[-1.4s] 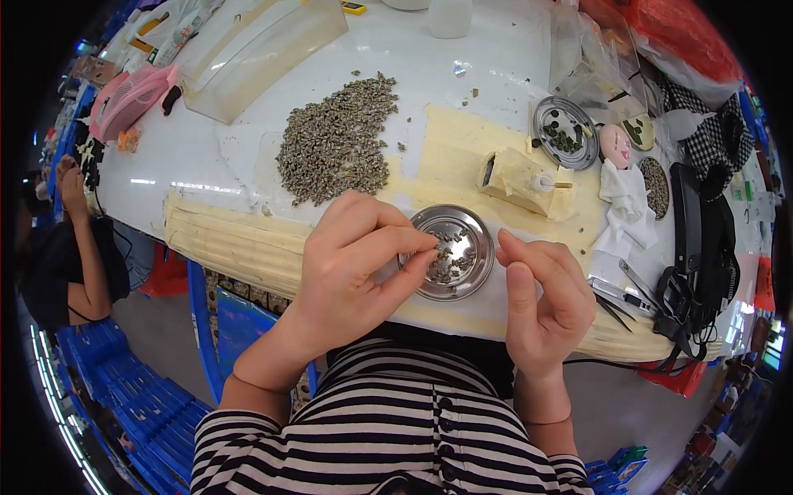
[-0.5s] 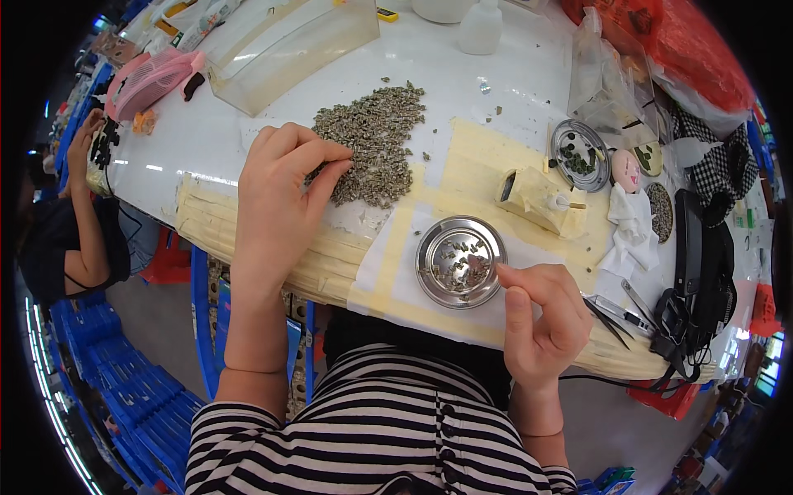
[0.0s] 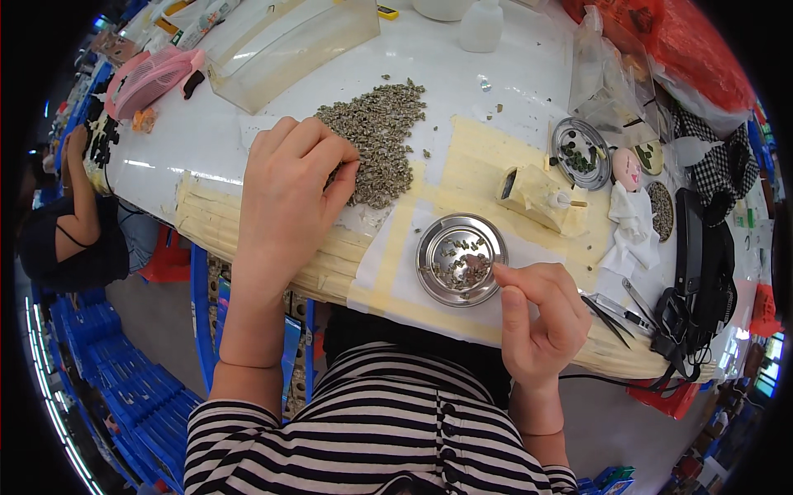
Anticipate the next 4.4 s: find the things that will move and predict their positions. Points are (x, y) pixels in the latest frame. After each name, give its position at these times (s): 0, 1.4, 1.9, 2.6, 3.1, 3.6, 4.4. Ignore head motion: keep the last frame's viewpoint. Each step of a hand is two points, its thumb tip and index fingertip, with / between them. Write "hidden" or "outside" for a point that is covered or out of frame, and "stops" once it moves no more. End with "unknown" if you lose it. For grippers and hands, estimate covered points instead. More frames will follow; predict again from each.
tiny metal part: hidden (467, 278) (485, 270) (489, 273) (490, 283) (488, 278) (481, 257)
left hand: (347, 166)/(347, 156) (443, 278)/(456, 265) (467, 279)/(475, 261) (472, 277)/(486, 257) (472, 291)/(494, 272) (473, 282)/(485, 265) (463, 266)/(471, 248)
right hand: (496, 284)/(502, 267) (469, 281)/(464, 270) (486, 276)/(481, 260) (486, 277)/(480, 268) (494, 278)/(483, 277) (489, 281)/(482, 274) (483, 283)/(491, 254)

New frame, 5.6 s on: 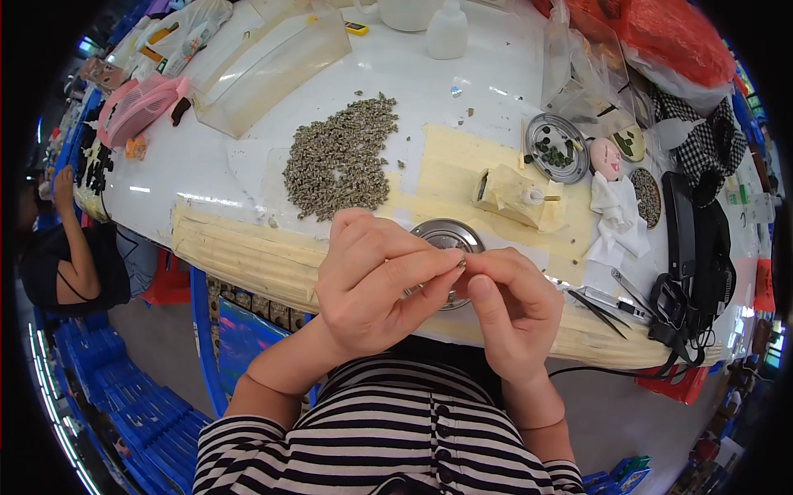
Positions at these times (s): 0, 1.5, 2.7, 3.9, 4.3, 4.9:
tiny metal part: (462, 264) (453, 258) (457, 320) (475, 283) (455, 260) hidden
left hand: (446, 271)/(450, 255) (443, 266)/(443, 253) (443, 325)/(444, 315) (459, 292)/(461, 275) (435, 264)/(449, 247) (360, 133)/(356, 126)
right hand: (464, 283)/(460, 256) (458, 287)/(459, 257) (457, 319)/(465, 316) (472, 285)/(482, 262) (480, 282)/(487, 262) (472, 284)/(477, 265)

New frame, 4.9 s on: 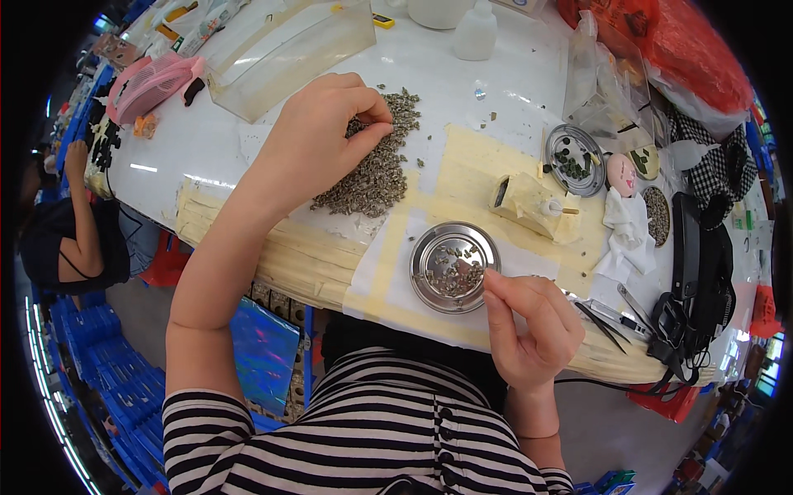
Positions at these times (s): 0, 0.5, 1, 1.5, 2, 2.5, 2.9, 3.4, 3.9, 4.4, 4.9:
tiny metal part: hidden hidden hidden hidden (437, 209) (483, 277) (496, 276) (497, 281) (498, 280) (500, 271) (490, 269)
left hand: (381, 126)/(377, 119) (380, 129)/(379, 126) (370, 122)/(366, 115) (382, 121)/(377, 113) (418, 210)/(427, 198) (469, 280)/(481, 263) (481, 291)/(489, 268) (479, 292)/(497, 270) (478, 293)/(490, 273) (472, 284)/(483, 263) (473, 278)/(481, 261)
right hand: (483, 289)/(492, 271) (477, 288)/(483, 273) (475, 289)/(481, 274) (473, 287)/(479, 272) (473, 293)/(485, 279) (480, 279)/(498, 276) (492, 280)/(506, 275) (494, 284)/(495, 275) (493, 283)/(492, 277) (496, 276)/(509, 271) (489, 273)/(502, 271)

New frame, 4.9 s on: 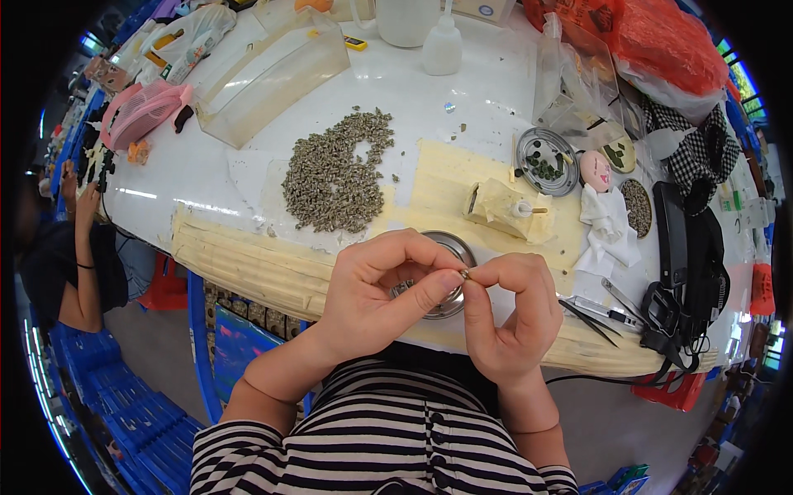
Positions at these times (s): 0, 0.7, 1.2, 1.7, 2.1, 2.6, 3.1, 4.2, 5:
left hand: (449, 283)/(456, 266) (449, 281)/(457, 285) (448, 288)/(452, 270) (449, 299)/(451, 280) (449, 295)/(454, 273) (448, 283)/(459, 267) (452, 284)/(463, 270) (447, 295)/(453, 278) (444, 283)/(452, 267)

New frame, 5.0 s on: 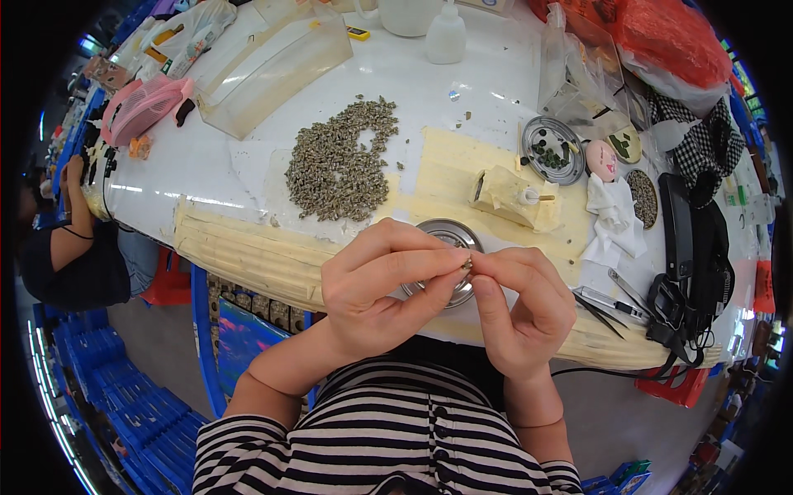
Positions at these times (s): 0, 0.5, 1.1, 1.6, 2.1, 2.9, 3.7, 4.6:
thin needle applicator with tan handle: (545, 198) (545, 198) (545, 198) (524, 250) (513, 248) (571, 207) (546, 193) (546, 193)
tiny metal part: (468, 264) (467, 262) (464, 242) (464, 248) (464, 249) (462, 247) (470, 263) (475, 266)
left hand: (450, 271)/(458, 255) (446, 267)/(453, 248) (450, 257)/(458, 235) (449, 262)/(457, 240) (451, 265)/(457, 241) (447, 262)/(453, 240) (453, 267)/(466, 248) (458, 273)/(473, 252)
right hand: (469, 276)/(472, 253) (468, 274)/(473, 251) (549, 207)/(561, 193) (523, 254)/(538, 244) (517, 248)/(527, 241) (575, 212)/(586, 212) (469, 270)/(482, 254) (472, 281)/(485, 258)

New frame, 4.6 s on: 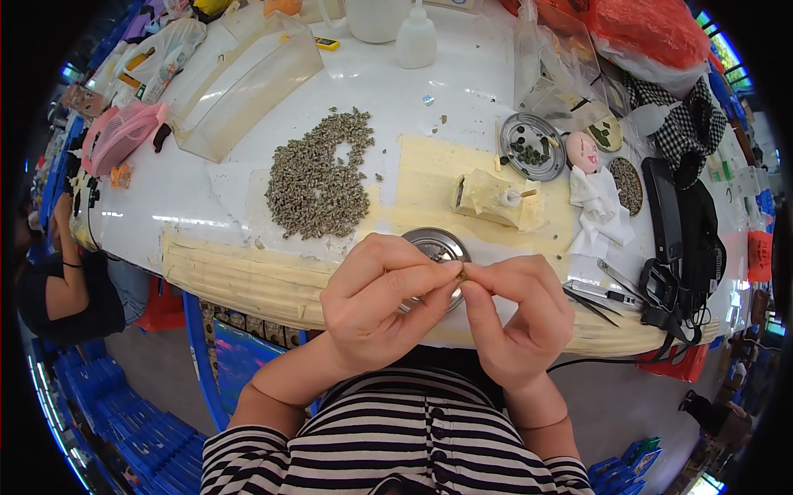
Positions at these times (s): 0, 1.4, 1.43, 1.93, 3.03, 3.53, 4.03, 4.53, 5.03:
tiny metal part: (461, 273) (456, 281) (455, 279) (450, 275) (464, 294) (443, 268) (463, 289) (443, 269) (466, 293)
left hand: (445, 281)/(457, 261) (440, 294)/(450, 275) (439, 290)/(450, 273) (434, 284)/(445, 264) (442, 304)/(458, 285) (433, 274)/(439, 259) (438, 294)/(456, 283) (434, 277)/(440, 259) (439, 297)/(458, 287)
right hand: (460, 288)/(471, 264) (460, 286)/(450, 276) (459, 287)/(451, 274) (448, 292)/(448, 261) (464, 298)/(453, 280) (445, 287)/(450, 266) (460, 294)/(454, 280) (442, 288)/(450, 268) (461, 299)/(456, 285)

